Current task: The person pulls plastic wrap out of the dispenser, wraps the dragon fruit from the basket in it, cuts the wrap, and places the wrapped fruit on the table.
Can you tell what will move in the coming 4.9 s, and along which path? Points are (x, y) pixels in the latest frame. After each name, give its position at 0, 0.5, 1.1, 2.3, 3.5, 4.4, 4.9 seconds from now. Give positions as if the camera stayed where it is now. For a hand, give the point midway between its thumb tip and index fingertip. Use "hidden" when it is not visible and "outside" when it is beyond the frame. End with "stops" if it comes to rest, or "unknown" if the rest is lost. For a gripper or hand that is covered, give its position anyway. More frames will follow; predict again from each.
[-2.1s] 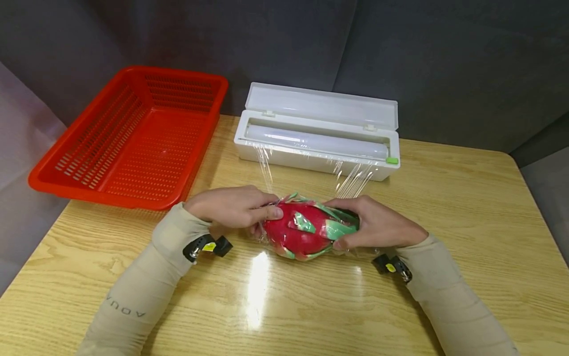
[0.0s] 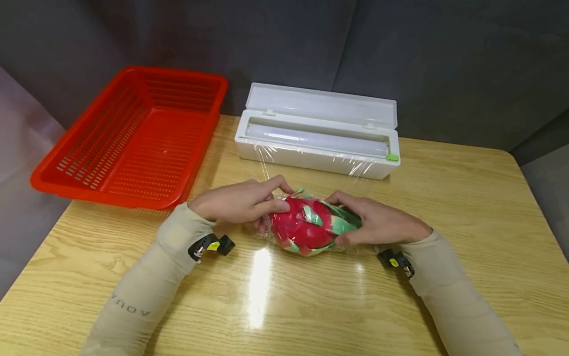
red and green dragon fruit: (310, 224) (311, 220) (310, 214) stops
left hand: (300, 203) (301, 200) (298, 196) (299, 191) (299, 191) (294, 188) (294, 188)
right hand: (334, 224) (337, 218) (339, 208) stops

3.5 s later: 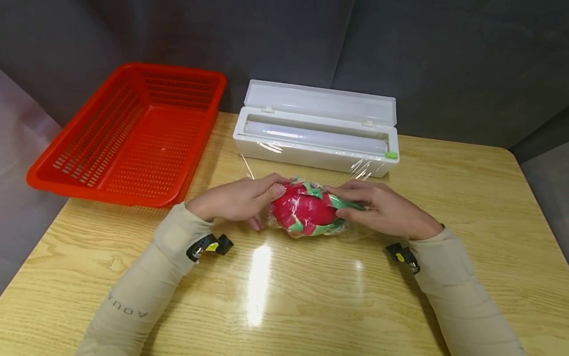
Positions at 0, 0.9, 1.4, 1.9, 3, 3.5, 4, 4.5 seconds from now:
left hand: (298, 189) (293, 186) (292, 186) (292, 185) (300, 194) (295, 202) stops

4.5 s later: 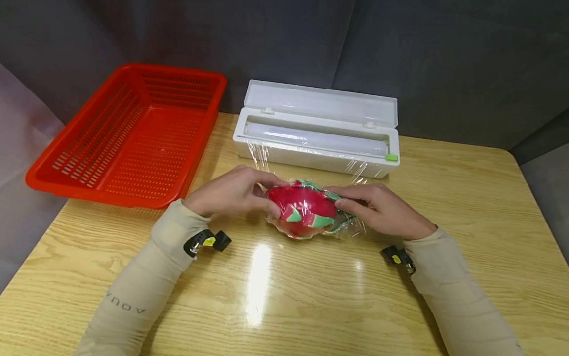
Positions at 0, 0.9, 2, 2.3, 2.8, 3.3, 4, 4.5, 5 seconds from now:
red and green dragon fruit: (305, 211) (305, 213) (304, 216) (304, 216) (305, 218) (305, 220) stops
left hand: (294, 201) (292, 202) (291, 205) (291, 205) (290, 208) stops
right hand: (338, 200) (338, 200) (334, 203) (334, 204) (334, 205) (334, 207) stops

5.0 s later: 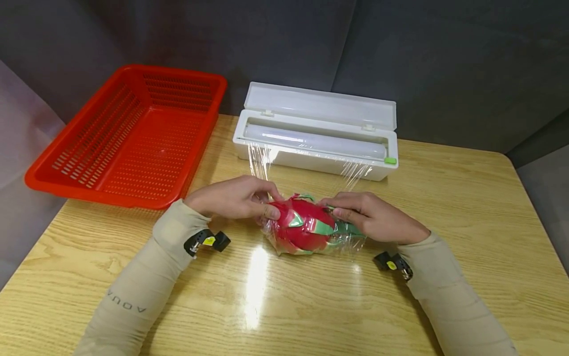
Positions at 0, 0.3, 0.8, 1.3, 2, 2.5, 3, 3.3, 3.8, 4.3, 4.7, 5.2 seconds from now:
right hand: (330, 212) (330, 212) (330, 212) (330, 213) (331, 214) (331, 214) (332, 212) (330, 212) (329, 209) (330, 208) (335, 206) (343, 200)

